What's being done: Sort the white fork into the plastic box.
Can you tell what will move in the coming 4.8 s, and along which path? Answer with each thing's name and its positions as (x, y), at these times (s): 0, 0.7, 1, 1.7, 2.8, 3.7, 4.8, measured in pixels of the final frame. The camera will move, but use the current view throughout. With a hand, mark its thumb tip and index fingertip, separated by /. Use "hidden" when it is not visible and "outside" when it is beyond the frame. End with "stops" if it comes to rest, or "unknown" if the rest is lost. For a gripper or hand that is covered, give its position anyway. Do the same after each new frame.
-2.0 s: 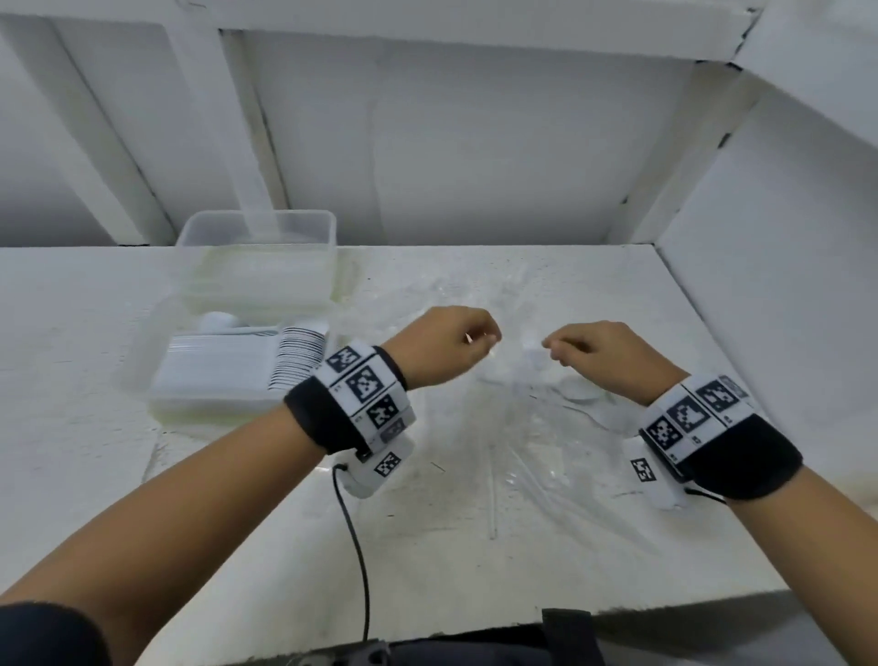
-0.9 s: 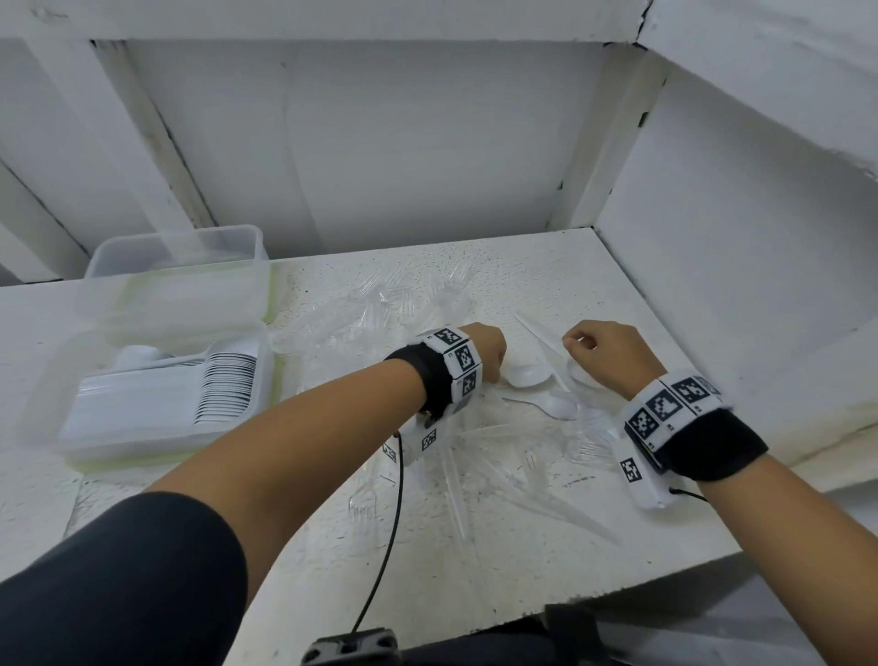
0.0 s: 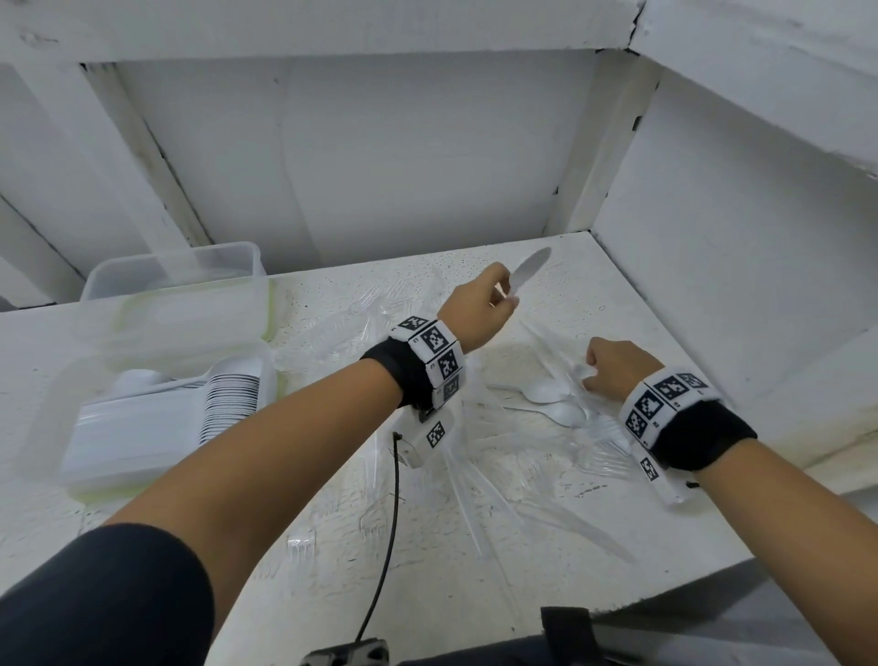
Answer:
bunch of white plastic spoons: (524, 272) (534, 384) (542, 336) (541, 326) (551, 392) (469, 278) (363, 317)
small bunch of white plastic spoons: hidden (611, 274) (642, 250) (571, 374) (653, 287) (571, 362) (442, 368)
left hand: (517, 293)/(507, 291) (509, 378)/(508, 380) (525, 348)/(518, 348) (524, 336)/(516, 346) (522, 395)/(517, 393) (476, 293)/(475, 304) (376, 315)/(390, 318)
right hand: (586, 373)/(594, 366) (636, 263)/(628, 267) (660, 227)/(650, 223) (579, 379)/(596, 390) (624, 276)/(607, 282) (568, 390)/(589, 388) (424, 375)/(399, 333)

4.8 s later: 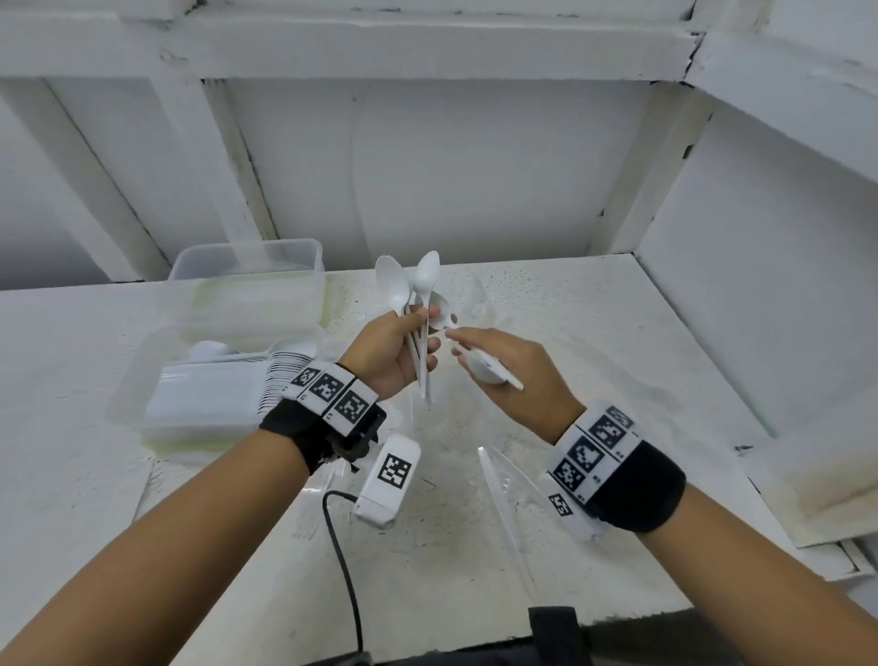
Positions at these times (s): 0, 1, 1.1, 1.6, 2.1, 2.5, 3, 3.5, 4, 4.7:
bunch of white plastic spoons: (414, 309) (354, 322) (354, 327) (365, 333) (361, 318) (383, 350) (377, 342) (374, 343) (368, 347) (360, 354)
small bunch of white plastic spoons: (483, 363) (452, 302) (458, 307) (446, 304) (441, 301) (441, 297) (444, 294) (436, 294) (420, 298) (431, 323)
left hand: (425, 310)/(438, 313) (370, 329)/(385, 336) (368, 333)/(384, 339) (380, 337)/(394, 347) (366, 316)/(385, 336) (379, 325)/(404, 342) (383, 330)/(404, 348) (379, 329)/(406, 343) (368, 328)/(400, 358) (369, 343)/(382, 353)
right hand: (465, 368)/(446, 327) (431, 312)/(436, 320) (421, 303)/(420, 291) (406, 280)/(409, 300) (415, 287)/(412, 291) (408, 292)/(413, 307) (412, 298)/(420, 306) (406, 303)/(417, 326) (382, 319)/(400, 328) (410, 291)/(401, 292)

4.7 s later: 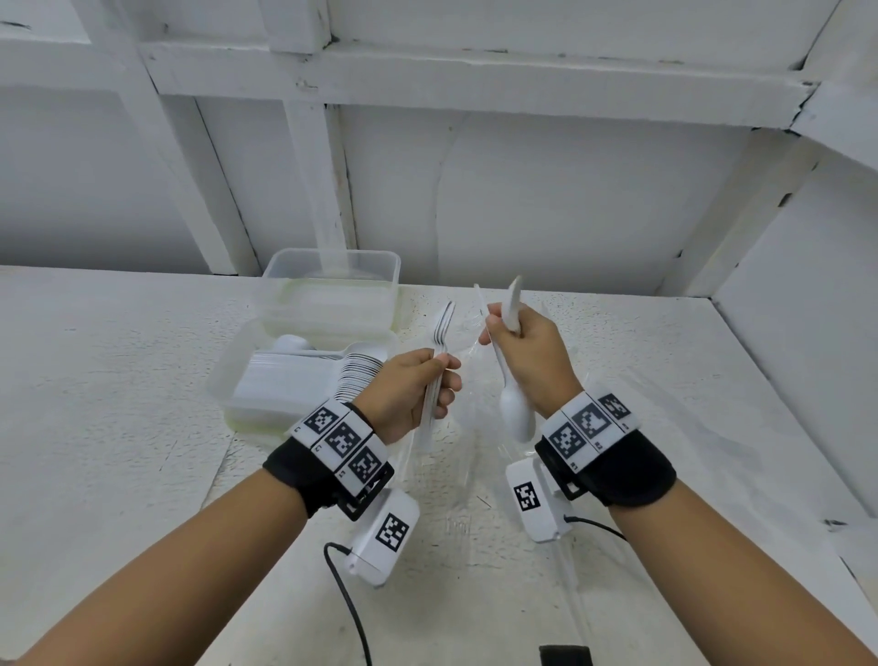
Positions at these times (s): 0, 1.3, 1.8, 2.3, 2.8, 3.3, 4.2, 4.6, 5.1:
bunch of white plastic spoons: (436, 364) (437, 327) (452, 362) (441, 369) (440, 371) (427, 382) (373, 284) (338, 287) (329, 352)
small bunch of white plastic spoons: (509, 343) (482, 362) (515, 314) (501, 311) hidden hidden hidden hidden hidden
left hand: (445, 355)/(458, 366) (457, 334)/(451, 345) (457, 338)/(478, 359) (451, 357)/(467, 363) (449, 359)/(466, 355) (447, 375)/(456, 385) (293, 295)/(299, 304) (311, 350)/(321, 355) (301, 353)/(314, 365)
right hand: (492, 310)/(482, 310) (469, 334)/(470, 345) (474, 310)/(483, 314) (487, 316)/(491, 309) (468, 316)/(449, 328) (433, 348)/(425, 318) (399, 288)/(396, 276) (357, 299)/(356, 289) (328, 336)/(331, 332)

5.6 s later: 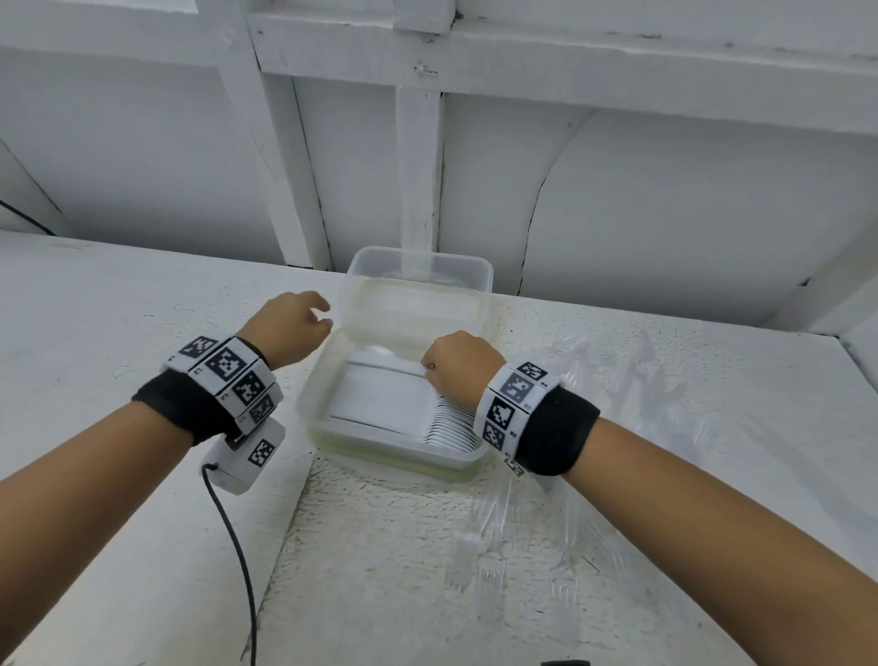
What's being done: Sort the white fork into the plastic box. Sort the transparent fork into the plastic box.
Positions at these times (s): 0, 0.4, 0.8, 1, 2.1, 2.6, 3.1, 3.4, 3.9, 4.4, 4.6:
bunch of transparent plastic forks: (484, 526) (484, 526) (484, 526) (484, 526) (520, 532) (563, 460) (577, 465) (560, 506) (589, 463) (539, 432) (552, 394)
small bunch of transparent plastic forks: hidden hidden hidden hidden hidden (668, 437) (687, 453) (666, 485) (645, 466) (630, 501) (661, 473)
left hand: (328, 317)/(326, 307) (324, 333)/(333, 343) (345, 317)/(346, 306) (471, 411)/(471, 410) (531, 503)/(526, 496) (575, 466)/(556, 470) (586, 496)/(552, 480) (583, 483)/(586, 495) (624, 488)/(590, 479) (555, 383)/(559, 410) (563, 376)/(560, 414)
right hand: (438, 362)/(443, 377) (435, 359)/(431, 362) (468, 350)/(461, 345) (573, 413)/(561, 407) (625, 562)/(597, 547) (725, 458)/(705, 458) (709, 484)/(714, 494) (667, 475)/(642, 458) (662, 457)/(622, 435) (635, 497)/(608, 484) (664, 456)/(632, 440)

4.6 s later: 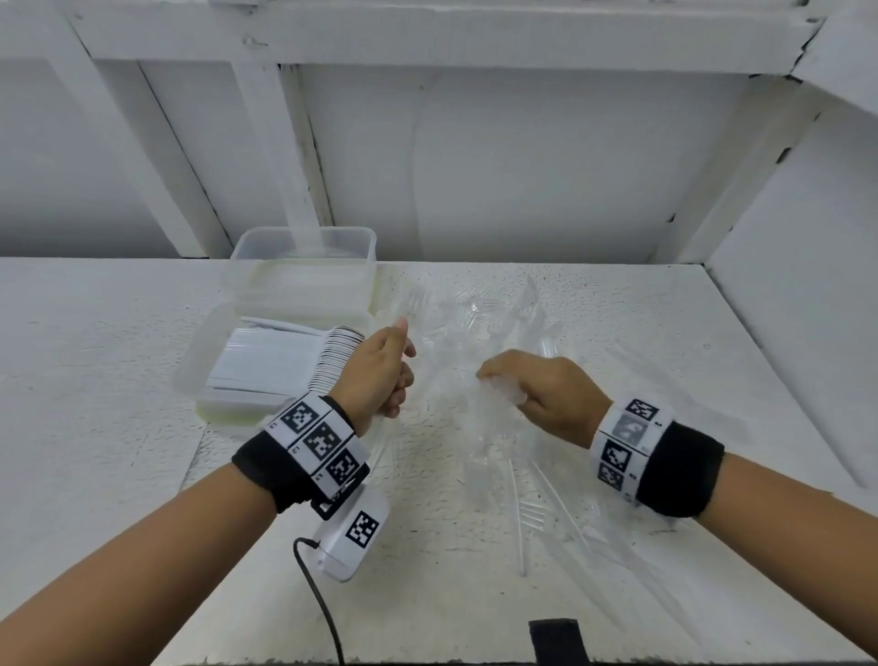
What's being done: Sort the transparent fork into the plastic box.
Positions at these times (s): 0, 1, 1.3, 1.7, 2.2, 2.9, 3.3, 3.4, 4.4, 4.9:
bunch of transparent plastic forks: (405, 336) (469, 355) (418, 310) (407, 357) (403, 359) (413, 366) (425, 381) (425, 380) (427, 380) (422, 390)
small bunch of transparent plastic forks: (501, 391) (554, 369) (536, 454) (531, 459) (522, 313) (472, 289) (481, 283) (485, 281) (478, 298) (447, 319)
left hand: (411, 318)/(413, 353) (484, 363)/(474, 368) (427, 312)/(435, 317) (418, 352)/(422, 359) (424, 353)/(422, 359) (418, 352)/(444, 367) (431, 365)/(466, 385) (434, 368)/(470, 387) (438, 352)/(465, 364) (431, 361)/(449, 375)
right hand: (501, 375)/(477, 367) (560, 377)/(548, 397) (508, 454)/(533, 447) (511, 439)/(535, 450) (497, 332)/(509, 360) (440, 316)/(444, 331) (448, 310)/(449, 323) (448, 310)/(451, 318) (449, 341)/(441, 337) (436, 349)/(420, 336)

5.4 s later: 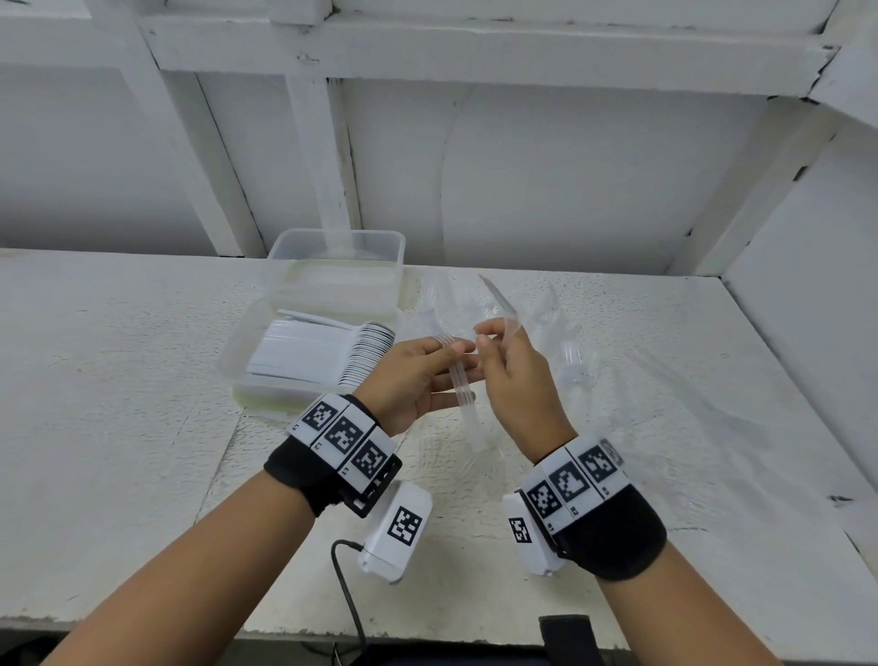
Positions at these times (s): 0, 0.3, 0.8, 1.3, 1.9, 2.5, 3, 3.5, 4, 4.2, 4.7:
bunch of transparent plastic forks: (460, 373) (460, 366) (458, 365) (450, 350) (416, 287) (349, 202) (323, 257) (309, 276) (309, 276) (309, 276) hidden
small bunch of transparent plastic forks: (503, 308) (476, 326) (493, 323) hidden hidden hidden hidden hidden hidden hidden hidden
left hand: (464, 345)/(479, 350) (464, 342)/(479, 353) (465, 343)/(474, 344) (457, 333)/(465, 341) (434, 290)/(444, 294) (363, 238)/(374, 254) (259, 243)/(254, 258) (271, 260)/(271, 269) (272, 260)/(272, 269) (265, 244)/(264, 252) (378, 348)/(374, 363)
right hand: (481, 332)/(474, 328) (472, 335)/(462, 338) (502, 323)/(490, 314) (473, 330)/(446, 316) (438, 308)/(442, 272) (394, 229)/(392, 218) (353, 263)/(352, 260) (337, 283)/(341, 274) (333, 283)/(328, 283) (336, 261)/(335, 263) (446, 354)/(439, 349)

